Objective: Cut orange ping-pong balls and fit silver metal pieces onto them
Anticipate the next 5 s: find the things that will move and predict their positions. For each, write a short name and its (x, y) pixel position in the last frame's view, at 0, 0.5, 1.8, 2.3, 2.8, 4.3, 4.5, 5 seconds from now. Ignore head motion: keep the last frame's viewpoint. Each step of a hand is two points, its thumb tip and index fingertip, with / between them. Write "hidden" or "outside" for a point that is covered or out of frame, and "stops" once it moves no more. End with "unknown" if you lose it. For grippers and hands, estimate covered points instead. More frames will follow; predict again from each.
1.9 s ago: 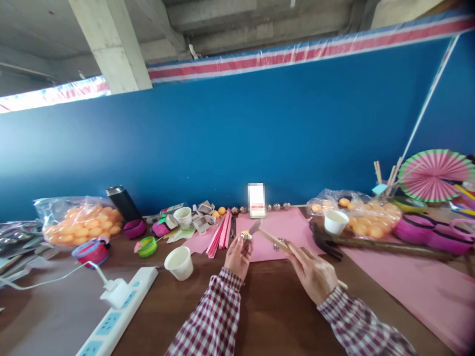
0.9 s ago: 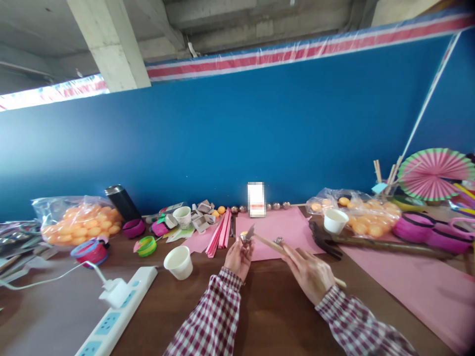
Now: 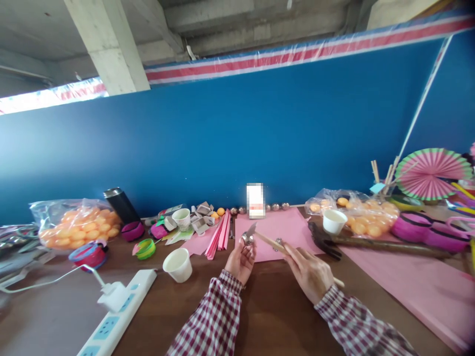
small hammer with light wooden handle: (286, 250) (287, 247) (287, 250) (288, 248) (286, 251) (310, 248) stops
orange ping-pong ball with silver metal pieces: (247, 238) (245, 237) (248, 239) (245, 238) (245, 237) (248, 251) (248, 251) (253, 249)
left hand: (242, 239)/(246, 236) (241, 240)/(244, 236) (243, 240)/(244, 235) (244, 240)/(242, 232) (242, 240)/(242, 234) (242, 239)/(253, 245) (242, 239)/(254, 242) (246, 239)/(256, 238)
right hand: (289, 256)/(285, 240) (290, 255)/(286, 238) (290, 256)/(287, 239) (291, 256)/(287, 238) (290, 256)/(286, 240) (315, 249)/(305, 240) (314, 250)/(304, 242) (307, 247)/(300, 238)

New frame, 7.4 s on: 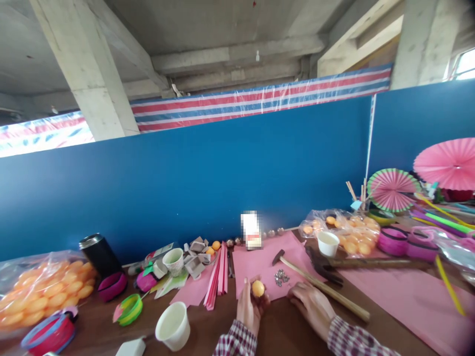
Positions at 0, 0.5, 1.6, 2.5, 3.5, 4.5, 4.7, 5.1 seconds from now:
orange ping-pong ball with silver metal pieces: (258, 289) (258, 287) (255, 286) (255, 286) (263, 281) (268, 286) stops
left hand: (251, 277)/(259, 276) (252, 276)/(259, 275) (250, 279)/(255, 272) (252, 281)/(256, 273) (260, 279)/(257, 269) (272, 291)/(265, 274) stops
right hand: (294, 296)/(290, 302) (294, 295)/(291, 299) (294, 293)/(290, 295) (293, 292)/(290, 295) (280, 275)/(278, 277) (277, 285)/(277, 288) (276, 287)/(276, 290) (275, 288)/(274, 291)

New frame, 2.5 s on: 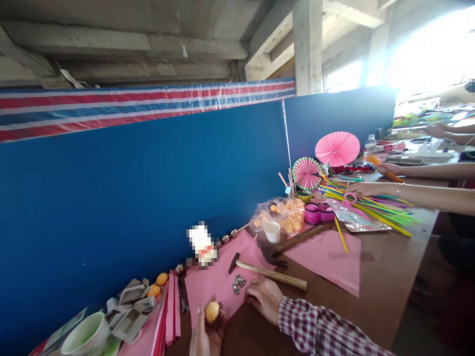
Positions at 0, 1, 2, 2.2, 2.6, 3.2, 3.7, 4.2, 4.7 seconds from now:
orange ping-pong ball with silver metal pieces: (212, 311) (218, 304) (223, 307) stops
left hand: (208, 307)/(212, 294) (213, 305)/(211, 291) (228, 311)/(220, 293) (228, 311)/(220, 294) (229, 312)/(221, 293) (231, 313)/(222, 295) stops
right hand: (249, 298)/(247, 302) (234, 288)/(233, 290) (232, 302)/(232, 304) (231, 305)/(232, 306) (229, 307)/(230, 309) (229, 307)/(230, 311) stops

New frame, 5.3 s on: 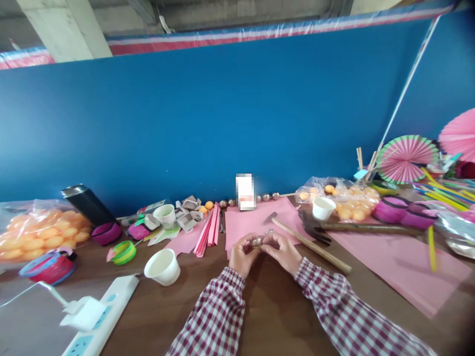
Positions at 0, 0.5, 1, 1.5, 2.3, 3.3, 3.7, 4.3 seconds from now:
small hammer with light wooden handle: (303, 240) (303, 240) (303, 240) (303, 240) hidden (303, 237) (297, 234) (285, 243)
orange ping-pong ball with silver metal pieces: (257, 242) (256, 242) (257, 244) (257, 242) (258, 244) (243, 233) (237, 233) (235, 235)
left hand: (263, 248)/(259, 236) (263, 249)/(258, 235) (262, 248)/(258, 235) (257, 241)/(256, 235) (254, 239)/(258, 234) (239, 234)/(242, 229) (241, 237)/(234, 226) (240, 237)/(232, 227)
right hand: (262, 246)/(264, 244) (261, 246)/(260, 238) (262, 244)/(259, 237) (260, 248)/(258, 236) (261, 249)/(258, 237) (298, 235)/(292, 231) (293, 234)/(287, 225) (277, 241)/(273, 234)

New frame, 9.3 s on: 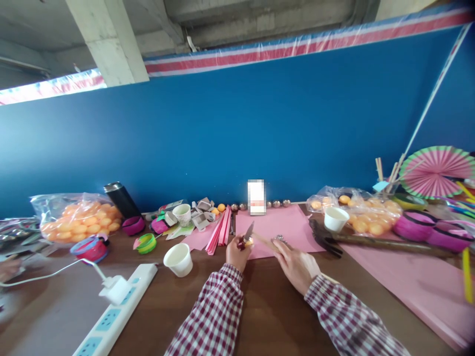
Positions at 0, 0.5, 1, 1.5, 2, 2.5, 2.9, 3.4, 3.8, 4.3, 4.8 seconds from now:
small hammer with light wooden handle: (285, 252) (289, 251) (285, 254) (288, 248) (288, 246) (286, 253) (286, 253) (289, 246) stops
left hand: (253, 244)/(249, 234) (250, 241)/(246, 232) (251, 242)/(246, 232) (251, 240)/(245, 231) (249, 243)/(243, 231) (251, 242)/(245, 231) (252, 242)/(245, 230) (249, 238)/(245, 229) (246, 236)/(246, 232) (242, 233)/(246, 233) (241, 234)/(247, 233)
right hand: (279, 252)/(273, 240) (284, 248)/(277, 237) (279, 251)/(273, 238) (281, 248)/(276, 234) (282, 247)/(278, 233) (280, 249)/(274, 236) (280, 249)/(274, 236) (284, 246)/(278, 232) stops

